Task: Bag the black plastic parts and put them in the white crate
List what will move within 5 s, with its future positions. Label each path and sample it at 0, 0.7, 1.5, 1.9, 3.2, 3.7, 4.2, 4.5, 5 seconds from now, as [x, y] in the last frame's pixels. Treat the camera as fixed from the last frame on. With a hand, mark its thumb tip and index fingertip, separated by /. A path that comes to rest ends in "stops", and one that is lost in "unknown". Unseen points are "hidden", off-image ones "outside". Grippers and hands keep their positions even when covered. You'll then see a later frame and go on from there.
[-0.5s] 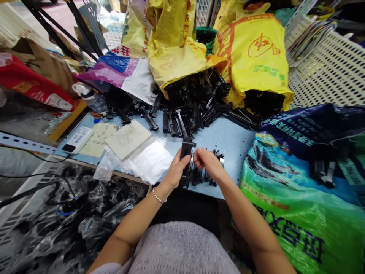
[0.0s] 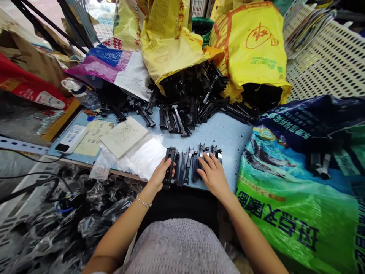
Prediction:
bunch of black plastic parts: [171, 166] [191, 157] [167, 153] hidden hidden hidden hidden hidden hidden
bunch of black plastic parts: hidden [193, 168] [193, 168] [193, 168] [193, 168] [193, 168] [164, 157] [163, 156] [170, 155]
left hand: [172, 157]/[175, 162] [157, 166]/[158, 168] [152, 162]/[155, 159] [144, 160]/[151, 155] [56, 212]/[57, 210] [144, 173]/[147, 170] [147, 163]/[148, 166] [151, 166]/[153, 163] [141, 160]/[140, 162]
right hand: [200, 169]/[198, 161] [193, 165]/[189, 163] [167, 161]/[161, 164] unknown

